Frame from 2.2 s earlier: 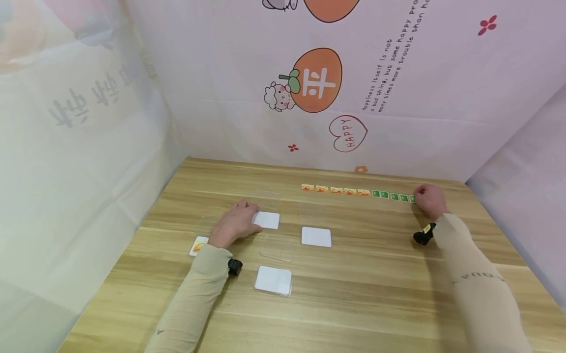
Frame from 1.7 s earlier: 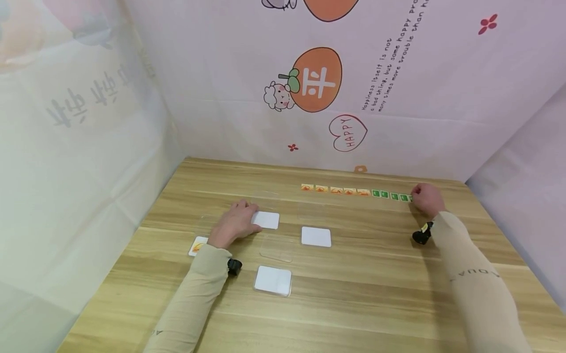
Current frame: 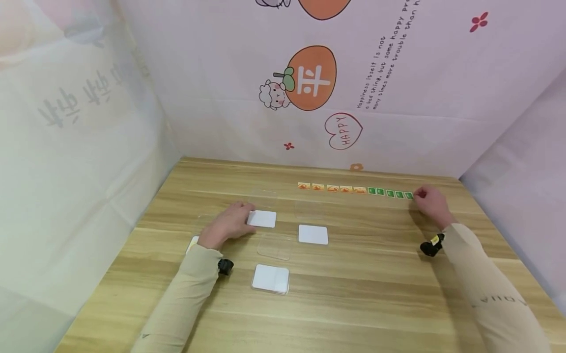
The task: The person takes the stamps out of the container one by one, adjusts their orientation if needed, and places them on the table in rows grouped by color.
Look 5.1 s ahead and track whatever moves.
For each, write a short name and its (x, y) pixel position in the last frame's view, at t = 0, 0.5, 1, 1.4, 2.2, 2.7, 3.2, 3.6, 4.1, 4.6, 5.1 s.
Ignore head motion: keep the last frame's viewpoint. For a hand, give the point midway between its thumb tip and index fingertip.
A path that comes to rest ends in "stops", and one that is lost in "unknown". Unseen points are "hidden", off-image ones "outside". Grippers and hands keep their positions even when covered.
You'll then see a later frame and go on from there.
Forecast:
left hand: (261, 219) (260, 217) (252, 217) (242, 219) (223, 226) (214, 228) (205, 235) (202, 241) (202, 245) stops
right hand: (420, 195) (413, 191) (396, 190) (375, 190) (348, 197) (332, 200) (317, 203) (309, 208) (286, 225) (267, 231) (250, 237)

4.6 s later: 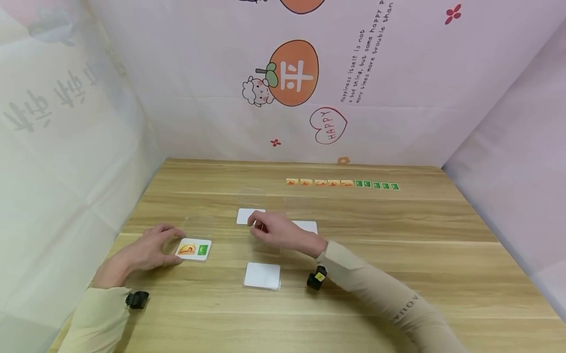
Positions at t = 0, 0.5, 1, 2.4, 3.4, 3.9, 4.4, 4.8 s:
right hand: (255, 229) (238, 236) (226, 238) (198, 246) (199, 249) (198, 251) (199, 249) (197, 247)

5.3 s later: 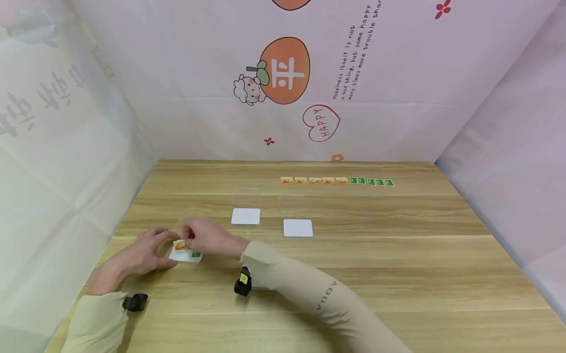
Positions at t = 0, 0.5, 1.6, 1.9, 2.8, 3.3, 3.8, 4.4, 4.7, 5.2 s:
yellow-orange postage stamp: (181, 245) (194, 234) (219, 217) (226, 213) (240, 202) (247, 198) (254, 191) (259, 187) (264, 184) (268, 183)
right hand: (193, 243) (208, 232) (229, 214) (235, 208) (250, 198) (256, 194) (262, 188) (267, 183) (271, 180) (274, 180)

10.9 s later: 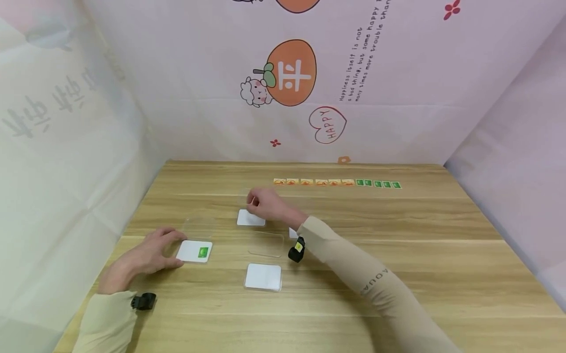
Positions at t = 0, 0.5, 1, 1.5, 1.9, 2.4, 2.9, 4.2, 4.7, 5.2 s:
right hand: (253, 206) (245, 219) (236, 226) (227, 235) (218, 244) (213, 249) (211, 252) stops

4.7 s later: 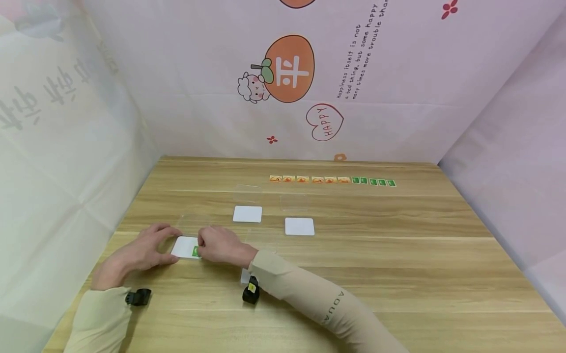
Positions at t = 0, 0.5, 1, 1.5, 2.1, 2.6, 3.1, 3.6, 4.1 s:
green postage stamp: (197, 251) (197, 251) (196, 251) (200, 244) (216, 234) (232, 225) (245, 219) (258, 216) (273, 213)
right hand: (205, 249) (205, 249) (205, 248) (209, 242) (224, 231) (241, 223) (254, 216) (267, 213) (281, 210)

